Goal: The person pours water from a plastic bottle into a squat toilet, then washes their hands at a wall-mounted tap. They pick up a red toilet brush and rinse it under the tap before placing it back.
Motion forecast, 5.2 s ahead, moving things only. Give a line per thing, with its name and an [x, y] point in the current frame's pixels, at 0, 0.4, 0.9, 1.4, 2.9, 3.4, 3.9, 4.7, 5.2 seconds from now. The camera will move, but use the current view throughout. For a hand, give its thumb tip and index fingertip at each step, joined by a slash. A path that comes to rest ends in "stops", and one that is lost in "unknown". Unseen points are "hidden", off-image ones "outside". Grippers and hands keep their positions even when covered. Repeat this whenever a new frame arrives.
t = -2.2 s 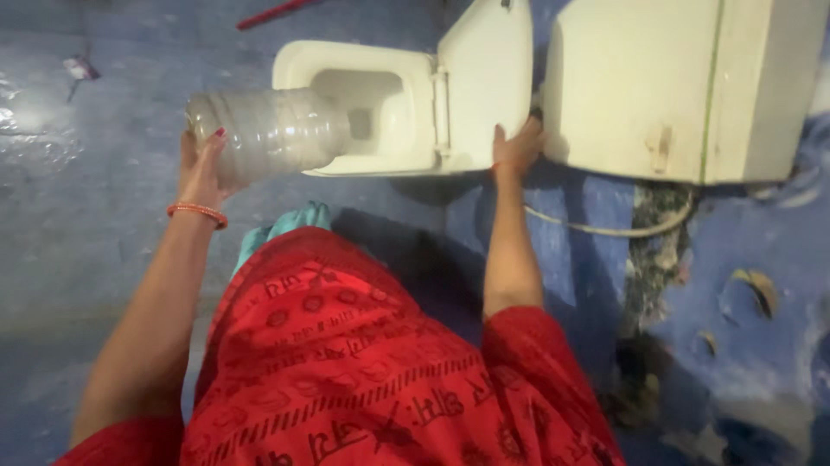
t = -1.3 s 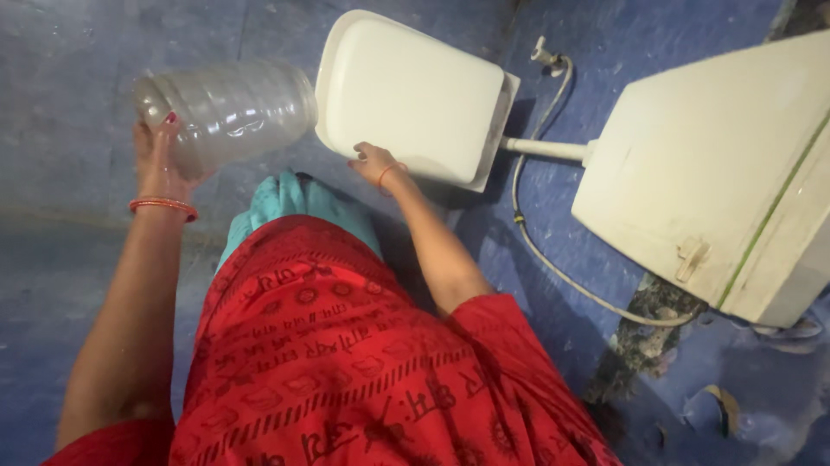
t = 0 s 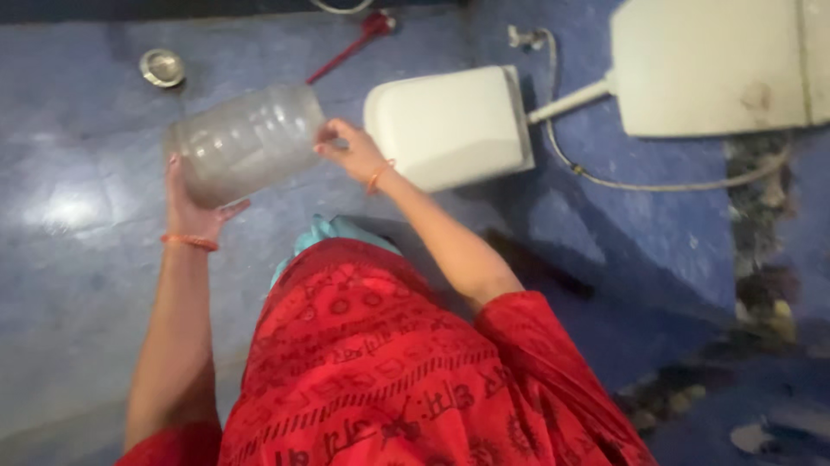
clear plastic jar: [246, 140] [331, 85] [332, 47] [289, 52] [217, 46] stops
small pink and white packet: [185, 149] [185, 149] [185, 149] [185, 149] [185, 149] [185, 149] [185, 149] [213, 166] hidden
thin dark stick: [181, 170] [181, 170] [181, 170] [181, 170] [181, 170] [202, 117] [226, 56] [235, 64] [240, 68]
left hand: [174, 159]/[194, 147] [143, 189]/[152, 196] [120, 142]/[125, 154] [171, 139]/[162, 143] [176, 156]/[169, 164] [183, 165]/[177, 171] [188, 141]/[180, 145] [201, 157]/[192, 155] [200, 52]/[192, 38]
right hand: [318, 147]/[321, 132] [359, 93]/[361, 86] [344, 42]/[348, 42] [300, 59]/[301, 59] [193, 144]/[189, 140] [210, 150]/[210, 149] [221, 45]/[219, 43] [203, 36]/[193, 26] [210, 49]/[205, 42]

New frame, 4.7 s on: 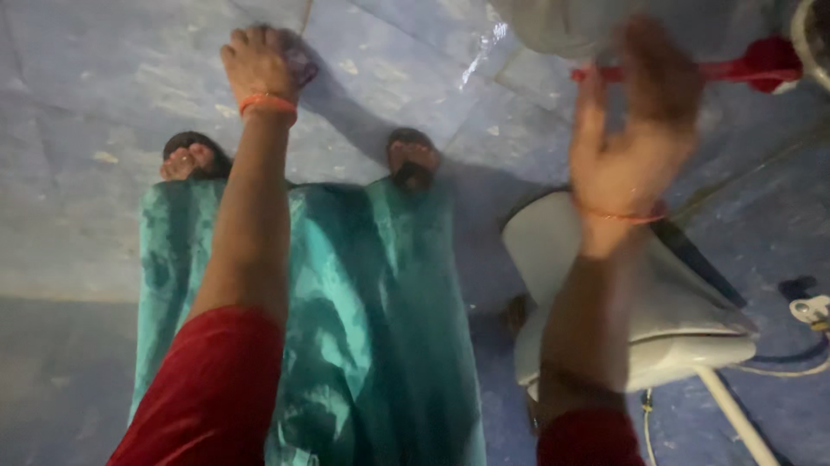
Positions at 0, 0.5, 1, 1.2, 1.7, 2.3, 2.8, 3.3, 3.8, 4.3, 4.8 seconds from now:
clear plastic jar: [571, 23] [571, 23] [571, 23] [571, 23] [571, 23] [618, 78] outside outside outside outside outside
small pink and white packet: [300, 65] hidden hidden hidden hidden hidden [526, 114] [526, 114] [526, 114] [526, 114] hidden
thin dark stick: [543, 33] [535, 15] [535, 15] [535, 15] [535, 15] [535, 15] hidden hidden hidden hidden hidden
left hand: [292, 56]/[276, 39] [532, 61]/[563, 30] [298, 57]/[288, 33] [242, 47]/[239, 17] [429, 49]/[439, 39] [413, 274]/[420, 242] outside outside outside outside outside
right hand: [598, 86]/[617, 42] [570, 144]/[582, 124] [515, 124]/[521, 105] [483, 122]/[487, 103] [535, 124]/[543, 110] [574, 166]/[570, 157] outside outside outside outside outside

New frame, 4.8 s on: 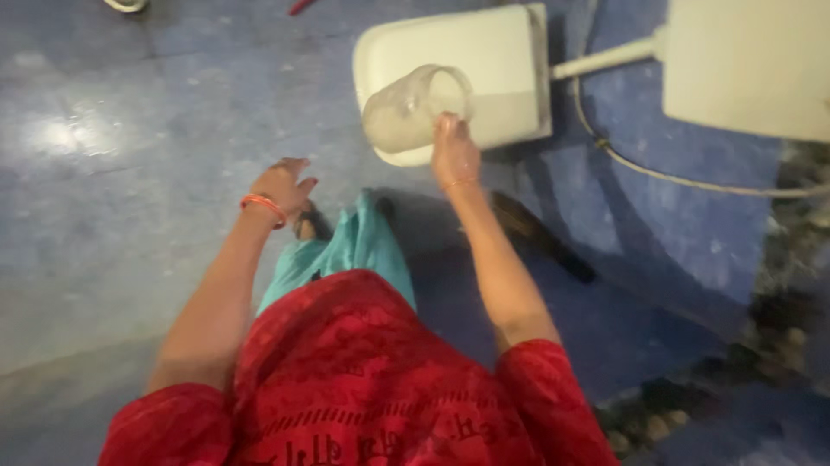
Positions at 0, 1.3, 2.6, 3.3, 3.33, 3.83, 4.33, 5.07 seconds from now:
clear plastic jar: [418, 107] outside hidden hidden hidden hidden outside outside
small white scrap: [466, 222] [466, 222] [466, 222] [487, 170] [488, 168] [507, 123] [510, 152] hidden
left hand: [315, 182]/[308, 161] [288, 74]/[282, 66] [411, 190]/[411, 178] [538, 170]/[539, 152] [546, 169]/[549, 149] [531, 176]/[536, 162] [485, 185]/[484, 168] [477, 181]/[469, 157]
right hand: [440, 130]/[441, 121] [378, 16]/outside [452, 217]/[455, 215] [648, 150]/[651, 151] [658, 148]/[661, 149] [558, 142]/[555, 146] [581, 185]/[592, 180] outside

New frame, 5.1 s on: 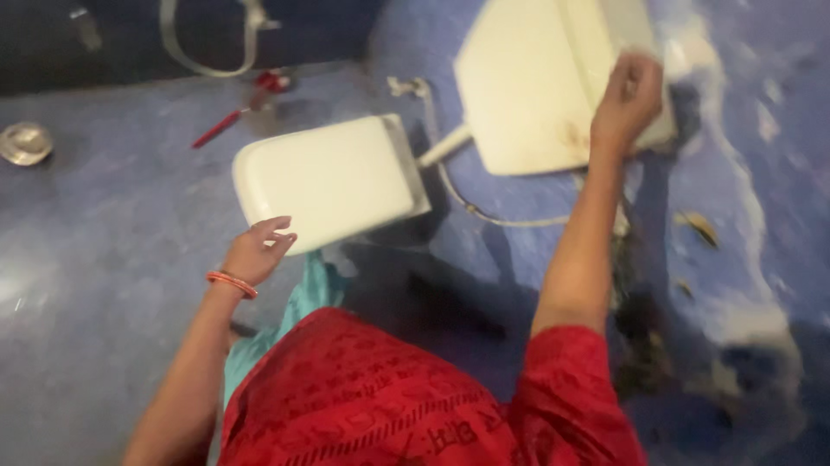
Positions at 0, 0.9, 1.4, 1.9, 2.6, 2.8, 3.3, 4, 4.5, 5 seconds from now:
left hand: [292, 238]/[287, 220] outside outside outside unknown
right hand: [624, 64]/[624, 65] [62, 213]/[60, 199] outside outside outside outside outside outside outside outside

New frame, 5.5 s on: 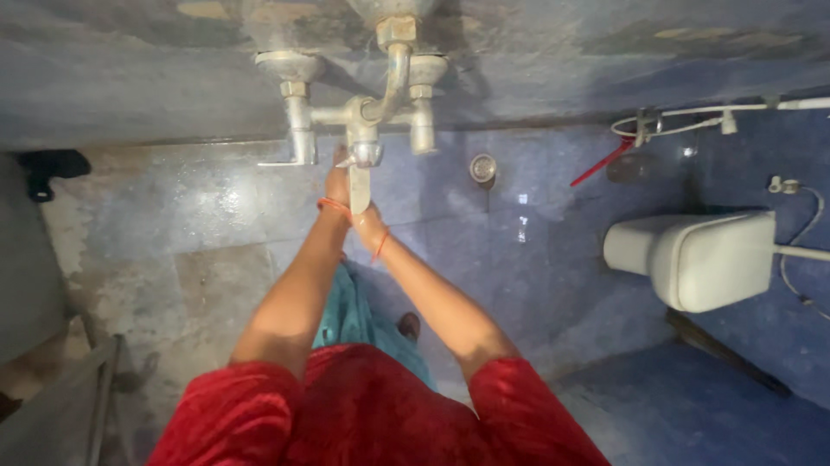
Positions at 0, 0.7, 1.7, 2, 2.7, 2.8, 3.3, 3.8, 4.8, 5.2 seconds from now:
bathroom door with printed picture: [62, 408] [62, 408] [62, 408] [62, 408] [62, 408] [62, 408] [62, 408] [62, 408] [62, 408] outside
left hand: [349, 150]/[368, 153] [344, 173]/[356, 172] [346, 173]/[355, 183] [291, 193]/[298, 200] [276, 215]/[285, 211] [276, 209]/[286, 208] [304, 158]/[277, 142] [315, 165]/[277, 131] [189, 331]/[191, 330] outside
right hand: [356, 187]/[344, 182] [336, 188]/[334, 184] [389, 216]/[384, 210] [357, 177]/[344, 176] [370, 141]/[355, 145] [366, 149]/[354, 156] [365, 164]/[358, 165] [400, 182]/[399, 200] [259, 295]/[245, 269] [177, 358]/[163, 328]

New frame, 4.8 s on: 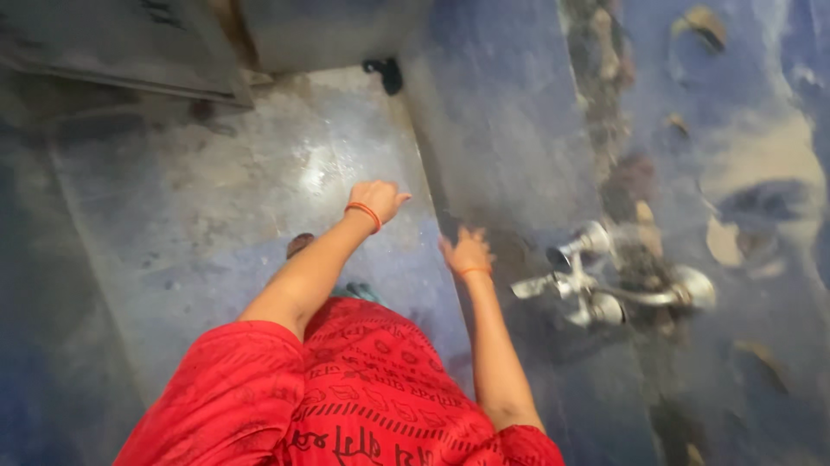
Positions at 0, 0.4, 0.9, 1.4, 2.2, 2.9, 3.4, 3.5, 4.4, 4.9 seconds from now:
bathroom door with printed picture: [123, 45] outside outside outside outside outside outside outside outside [34, 144]
left hand: [400, 196]/[390, 195] [269, 53]/[263, 35] outside [159, 96]/[158, 62] [298, 201]/[283, 189] [333, 256]/[319, 236] [108, 255]/[53, 273] [63, 262]/[2, 286] [83, 196]/outside [168, 181]/[137, 164]
right hand: [439, 239]/[448, 227] [384, 190]/[394, 178] [350, 160]/[360, 145] [342, 174]/[348, 157] [387, 206]/[394, 191] [427, 272]/[433, 258] [353, 283]/[358, 263] [322, 286]/[327, 264] [273, 302]/[282, 280] [318, 303]/[329, 285]

